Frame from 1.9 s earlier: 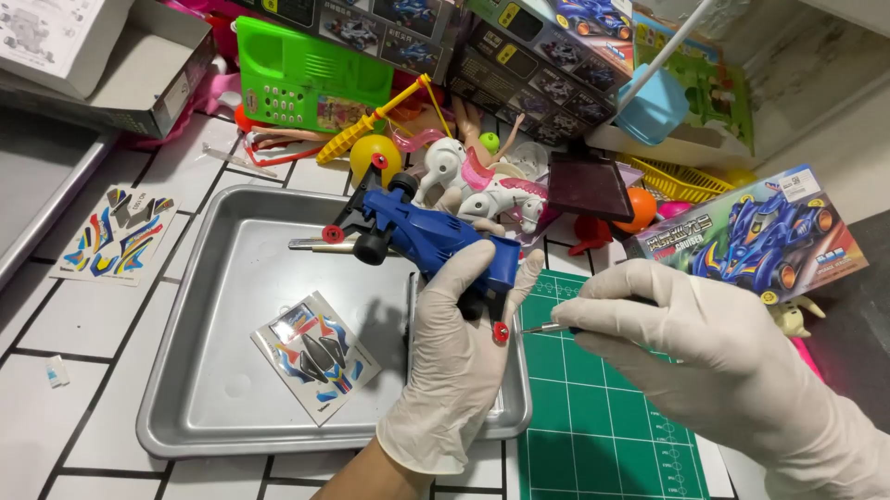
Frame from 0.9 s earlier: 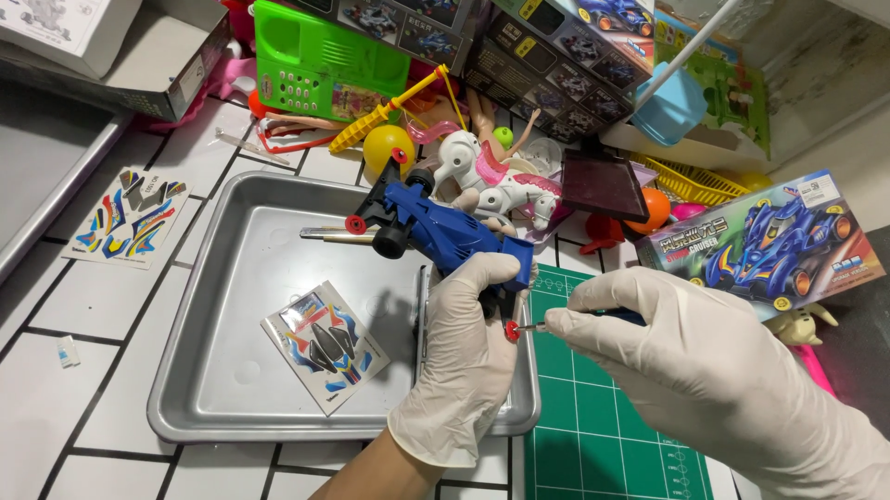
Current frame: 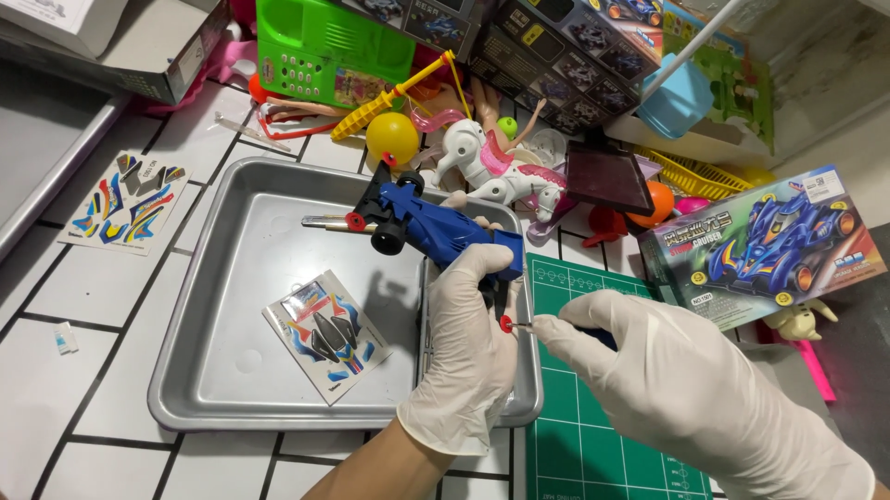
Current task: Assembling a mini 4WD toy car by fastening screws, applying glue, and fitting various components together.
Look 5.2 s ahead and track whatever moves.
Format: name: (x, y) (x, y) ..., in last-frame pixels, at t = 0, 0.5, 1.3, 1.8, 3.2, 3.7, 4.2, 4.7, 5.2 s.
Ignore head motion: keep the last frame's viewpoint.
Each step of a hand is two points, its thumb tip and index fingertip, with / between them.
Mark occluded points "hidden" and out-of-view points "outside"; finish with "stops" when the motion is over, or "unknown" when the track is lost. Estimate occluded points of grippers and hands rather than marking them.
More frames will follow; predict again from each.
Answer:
blue mini 4WD toy car: (442, 232) (441, 233) (445, 239) (446, 240) (451, 246) (449, 245) (450, 248) (451, 249) (459, 249)
blue-handled screwdriver: (587, 333) (540, 332) (590, 337) (541, 334) (598, 354) (597, 353) (544, 344) (550, 351) (605, 356)
left hand: (505, 254)/(463, 209) (506, 253)/(485, 249) (512, 259)/(485, 235) (513, 257)/(491, 259) (515, 263)/(481, 228) (517, 265)/(484, 232) (518, 266)/(497, 265) (520, 266)/(494, 253) (524, 272)/(485, 224)
right hand: (588, 346)/(540, 312) (559, 345)/(552, 315) (592, 357)/(545, 318) (559, 343)/(560, 322) (556, 345)/(566, 329) (612, 345)/(553, 335) (580, 356)/(559, 337) (558, 356)/(564, 336) (612, 366)/(567, 338)

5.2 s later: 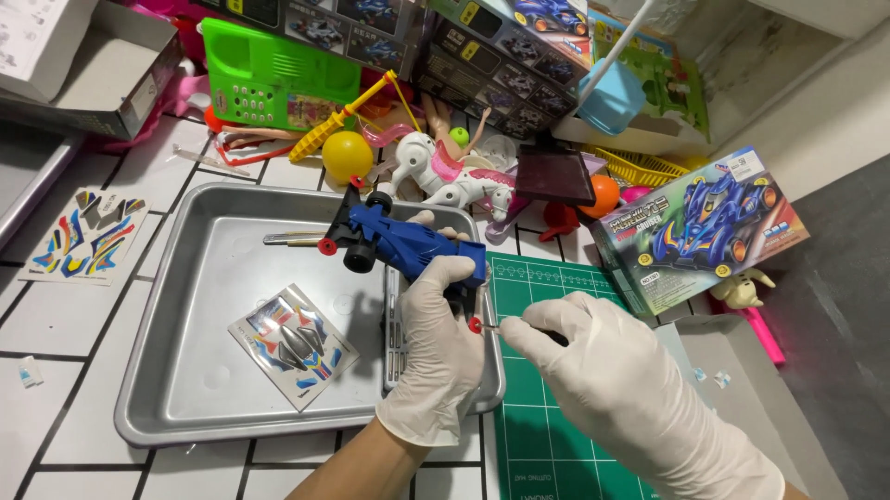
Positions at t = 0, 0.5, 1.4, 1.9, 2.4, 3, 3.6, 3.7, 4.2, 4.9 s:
blue mini 4WD toy car: (407, 249) (412, 246) (415, 244) (435, 248) (433, 247) (445, 250) (448, 253) (448, 253) (443, 255) (436, 259)
blue-handled screwdriver: (551, 335) (534, 342) (536, 333) (600, 305) (566, 340) (583, 316) (570, 318) (570, 320) (556, 327) (563, 334)
left hand: (468, 264)/(430, 224) (474, 260)/(444, 233) (480, 261)/(446, 231) (480, 238)/(464, 220) (472, 246)/(451, 220) (504, 263)/(457, 220) (505, 268)/(456, 224) (504, 267)/(458, 222) (501, 268)/(450, 226) (493, 268)/(440, 229)
right hand: (560, 344)/(514, 321) (552, 342)/(514, 319) (526, 355)/(515, 308) (593, 314)/(575, 287) (504, 341)/(511, 312) (576, 325)/(553, 295) (586, 320)/(540, 312) (586, 322)/(540, 315) (557, 332)/(530, 309) (563, 340)/(534, 316)

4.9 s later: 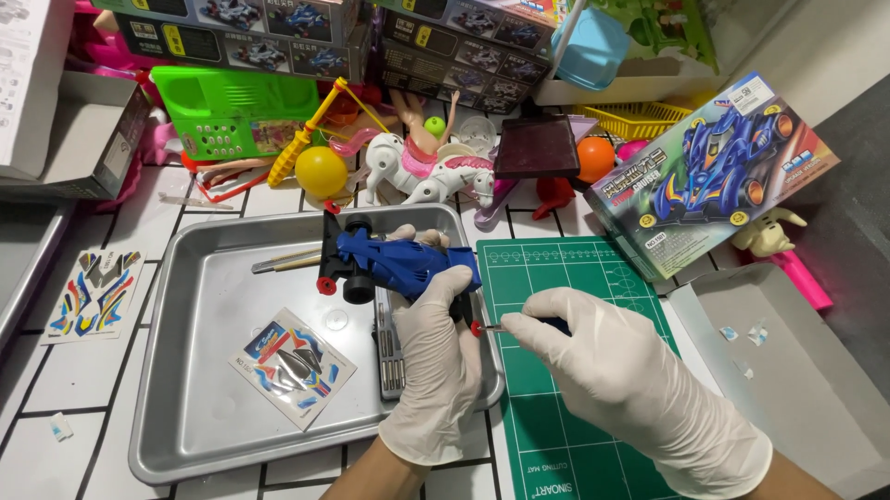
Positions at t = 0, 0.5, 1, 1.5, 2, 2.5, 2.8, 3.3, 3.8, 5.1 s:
blue mini 4WD toy car: (406, 268) (403, 269) (405, 270) (405, 270) (404, 271) (405, 271) (406, 272) (408, 271) (393, 245) (132, 198)
blue-handled screwdriver: (548, 325) (507, 333) (552, 338) (556, 332) (511, 339) (553, 359) (560, 357) (541, 357) (567, 304) (404, 321)
left hand: (464, 268)/(408, 235) (462, 269)/(406, 235) (467, 269)/(415, 237) (467, 270)/(421, 237) (466, 273)/(417, 238) (466, 273)/(429, 243) (466, 274)/(418, 242) (471, 274)/(431, 243) (452, 244)/(427, 212) (114, 187)/(194, 153)
right hand: (551, 330)/(512, 312) (524, 340)/(514, 314) (521, 329)/(515, 322) (539, 339)/(514, 328) (525, 349)/(512, 325) (518, 345)/(516, 330) (519, 342)/(514, 332) (521, 357)/(513, 328) (564, 322)/(556, 300) (444, 299)/(367, 324)

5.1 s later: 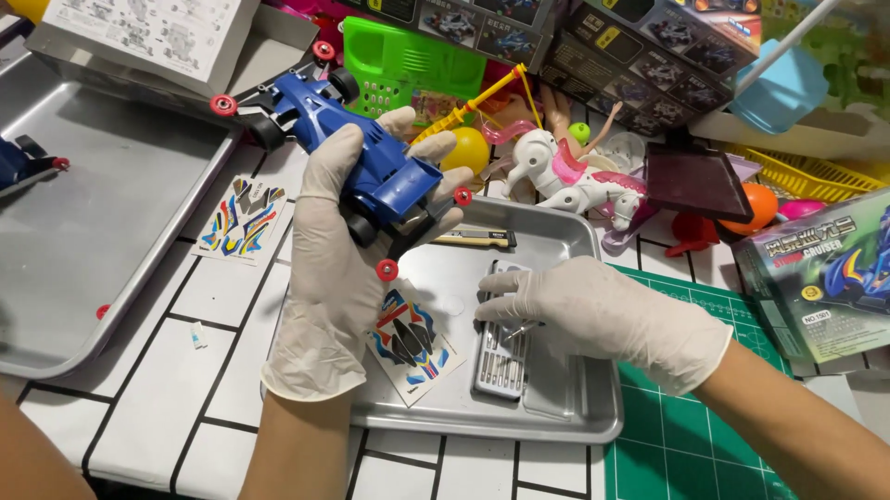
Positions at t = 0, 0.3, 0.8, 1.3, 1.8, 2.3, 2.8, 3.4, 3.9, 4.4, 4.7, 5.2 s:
blue mini 4WD toy car: (350, 149) (346, 149) (338, 150) (332, 146) (326, 148) (308, 144) (273, 135) (265, 143) (346, 156) (388, 172) (595, 280) (646, 300)
blue-handled screwdriver: (520, 329) (509, 309) hidden hidden hidden hidden hidden hidden (496, 316) (616, 302) (775, 315) (852, 371)
grey screwdriver bit case with clear lid: (503, 337) (478, 329) (483, 319) (482, 329) (481, 327) (485, 260) (445, 245) (375, 279) (406, 272) stops
small metal screw: hidden hidden hidden hidden hidden (519, 332) (519, 332) (496, 323) (478, 315) hidden hidden hidden
left hand: (353, 136)/(406, 115) (345, 132)/(399, 119) (332, 131)/(387, 115) (328, 128)/(385, 113) (323, 130)/(380, 115) (301, 126)/(362, 111) (256, 121)/(329, 97) (244, 120)/(326, 90) (338, 132)/(404, 111) (389, 145)/(431, 130) (615, 248)/(645, 252) (669, 286)/(648, 256)
right hand: (569, 318)/(481, 321) (499, 320)/(467, 300) (533, 316)/(483, 286) (530, 319)/(480, 296) (551, 329)/(479, 293) (530, 284)/(482, 240) (492, 266)/(476, 245) (427, 265)/(367, 248) (493, 320)/(478, 315) (570, 310)/(568, 310) (710, 308)/(695, 308) (790, 359)/(756, 352)

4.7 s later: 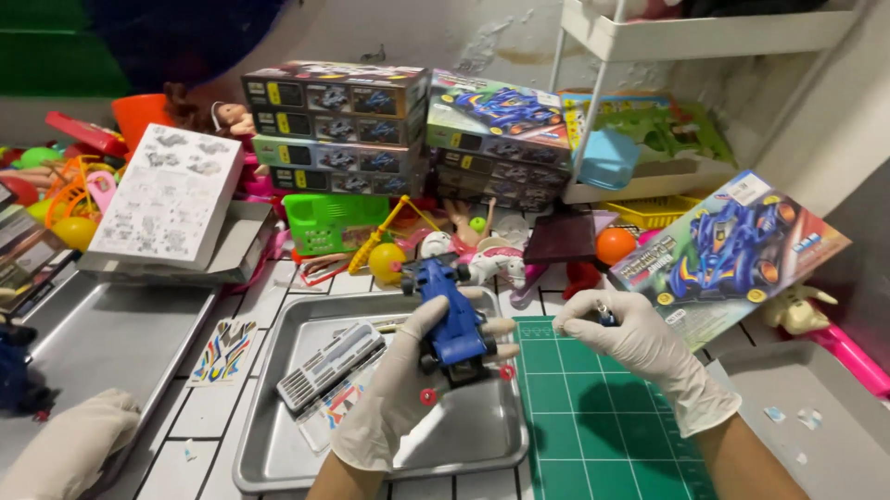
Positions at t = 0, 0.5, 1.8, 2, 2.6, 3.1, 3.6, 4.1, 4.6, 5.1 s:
blue mini 4WD toy car: (449, 321) (508, 328) (576, 401) (583, 412) (594, 423) (591, 423) (590, 425) (590, 423) (592, 426) (583, 423)
blue-handled screwdriver: (608, 317) (643, 340) (664, 309) (652, 310) (612, 342) (604, 351) (606, 355) (616, 353) (611, 351) (611, 318)
left hand: (447, 296)/(484, 295) (508, 314)/(510, 298) (577, 367)/(590, 371) (587, 385)/(580, 363) (596, 400)/(564, 353) (596, 400)/(559, 351) (597, 401)/(561, 353) (595, 397)/(564, 349) (595, 399)/(566, 352) (583, 388)/(547, 345)
right hand: (563, 323)/(558, 327) (598, 342)/(587, 345) (621, 313)/(613, 310) (609, 316)/(602, 324) (574, 344)/(577, 351) (578, 348)/(580, 350) (576, 356)/(578, 351) (577, 358)/(582, 350) (574, 356)/(575, 349) (607, 322)/(571, 285)

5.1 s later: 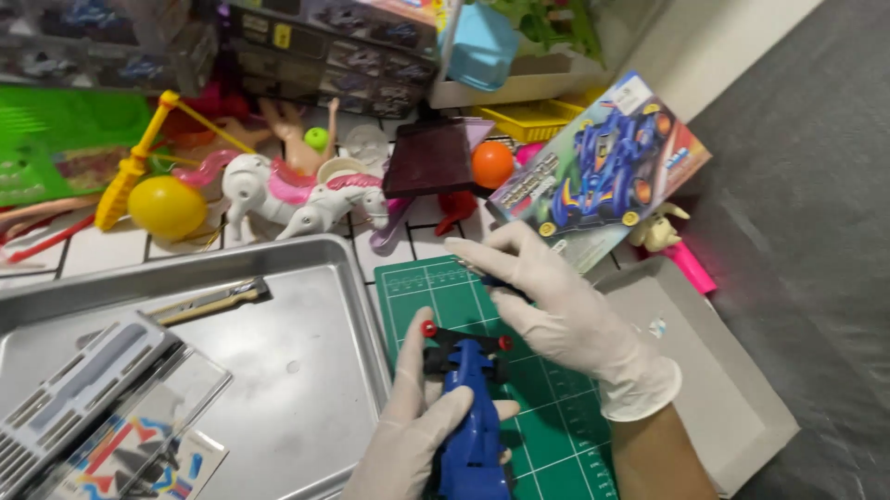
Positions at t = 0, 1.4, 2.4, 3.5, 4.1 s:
blue mini 4WD toy car: (469, 414) (491, 409) stops
blue-handled screwdriver: (498, 283) (505, 290) (498, 298) (487, 306) (487, 308)
small metal screw: (430, 328) (462, 333) stops
left hand: (468, 379)/(419, 312) (495, 398)/(457, 319) (492, 397)/(458, 318) (491, 392)/(457, 322) (492, 398)/(460, 330)
right hand: (494, 288)/(447, 243) (501, 306)/(511, 238) (493, 313)/(500, 254) (494, 315)/(492, 272) (500, 310)/(490, 271)

